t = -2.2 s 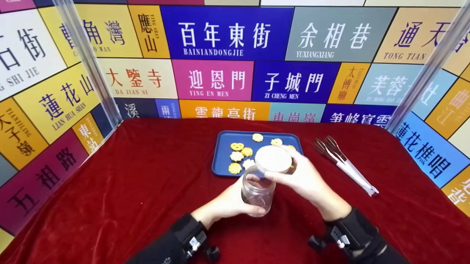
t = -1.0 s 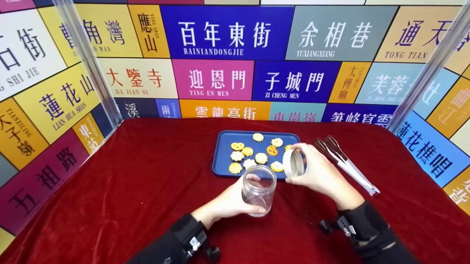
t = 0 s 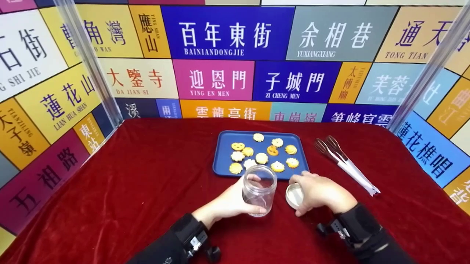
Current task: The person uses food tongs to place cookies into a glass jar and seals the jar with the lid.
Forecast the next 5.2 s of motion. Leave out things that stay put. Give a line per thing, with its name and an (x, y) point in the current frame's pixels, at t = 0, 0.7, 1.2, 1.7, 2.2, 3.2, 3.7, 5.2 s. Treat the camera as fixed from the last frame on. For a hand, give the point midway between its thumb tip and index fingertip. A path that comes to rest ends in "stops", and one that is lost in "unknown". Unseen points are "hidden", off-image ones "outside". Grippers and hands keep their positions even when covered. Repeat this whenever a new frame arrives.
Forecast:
metal tongs with white handles: (347, 164) (347, 164) (347, 164) (345, 163) (346, 164) (348, 163) (333, 155) (313, 162)
right hand: (298, 198) (298, 200) (304, 175) (346, 157) (349, 162) (349, 161) (333, 155) (315, 163)

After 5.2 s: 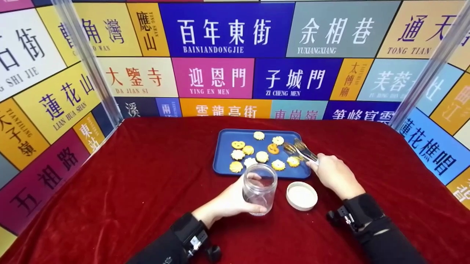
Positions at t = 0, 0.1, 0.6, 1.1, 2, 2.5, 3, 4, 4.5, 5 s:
metal tongs with white handles: (314, 160) (314, 160) (319, 153) (318, 147) (302, 160) (301, 171) (300, 171) (314, 150) (326, 160) (323, 163)
round yellow cookie: (292, 148) (292, 148) (296, 139) (291, 131) (265, 151) (261, 166) (261, 166) (254, 200) stops
right hand: (316, 161) (316, 161) (319, 156) (320, 149) (307, 164) (307, 174) (306, 175) (316, 152) (329, 164) (326, 166)

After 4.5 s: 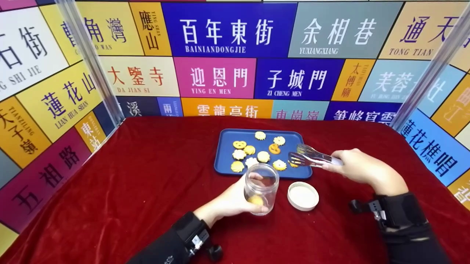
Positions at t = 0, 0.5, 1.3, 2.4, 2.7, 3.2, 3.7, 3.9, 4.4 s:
metal tongs with white handles: (328, 161) (325, 163) (321, 167) (323, 156) (325, 152) (322, 149) (316, 154) (311, 159) (305, 172)
white-topped flower cookie: (295, 162) (293, 161) (292, 159) (296, 145) (297, 140) (289, 137) (277, 141) (273, 146) (264, 164)
right hand: (330, 164) (327, 167) (325, 174) (325, 161) (328, 157) (326, 156) (318, 159) (315, 163) (309, 179)

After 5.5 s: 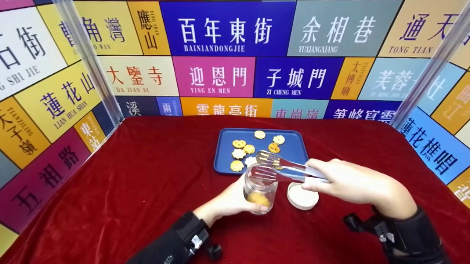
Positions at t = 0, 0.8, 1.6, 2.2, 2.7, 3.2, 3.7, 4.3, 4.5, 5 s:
metal tongs with white handles: (304, 174) (318, 155) (310, 169) (309, 168) (314, 158) (314, 151) (307, 163) (306, 171) stops
white-topped flower cookie: (279, 164) (279, 164) (279, 164) (281, 162) (282, 147) (277, 140) (267, 153) (263, 165) stops
right hand: (306, 179) (320, 161) (313, 173) (314, 172) (316, 162) (316, 157) (311, 168) (309, 177) stops

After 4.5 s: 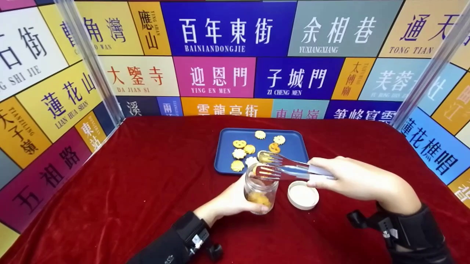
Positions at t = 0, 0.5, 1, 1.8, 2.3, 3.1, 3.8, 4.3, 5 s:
metal tongs with white handles: (306, 171) (306, 172) (305, 172) (305, 161) (293, 162) (295, 164) (311, 155) (316, 148) (311, 156)
white-topped flower cookie: (264, 165) (264, 166) (257, 196) stops
pale round scalloped cookie: (263, 156) (263, 156) (263, 156) (263, 156) (263, 156) (268, 154) (282, 144) (284, 137) (270, 146)
right hand: (309, 178) (310, 179) (310, 179) (307, 165) (296, 164) (298, 167) (312, 157) (319, 152) (313, 159)

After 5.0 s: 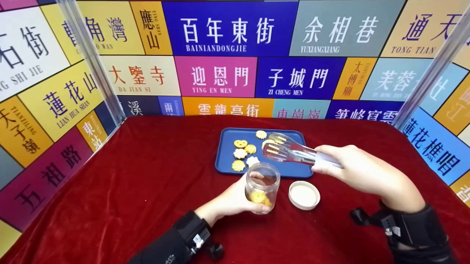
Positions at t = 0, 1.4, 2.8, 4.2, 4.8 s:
metal tongs with white handles: (312, 156) (308, 170) (320, 149) (295, 155) (305, 161)
pale round scalloped cookie: (272, 146) (265, 166) (262, 196) stops
orange pretzel-shaped cookie: (276, 148) (276, 148) (276, 148) (276, 146) (285, 152)
right hand: (314, 159) (307, 175) (322, 154) (298, 154) (308, 161)

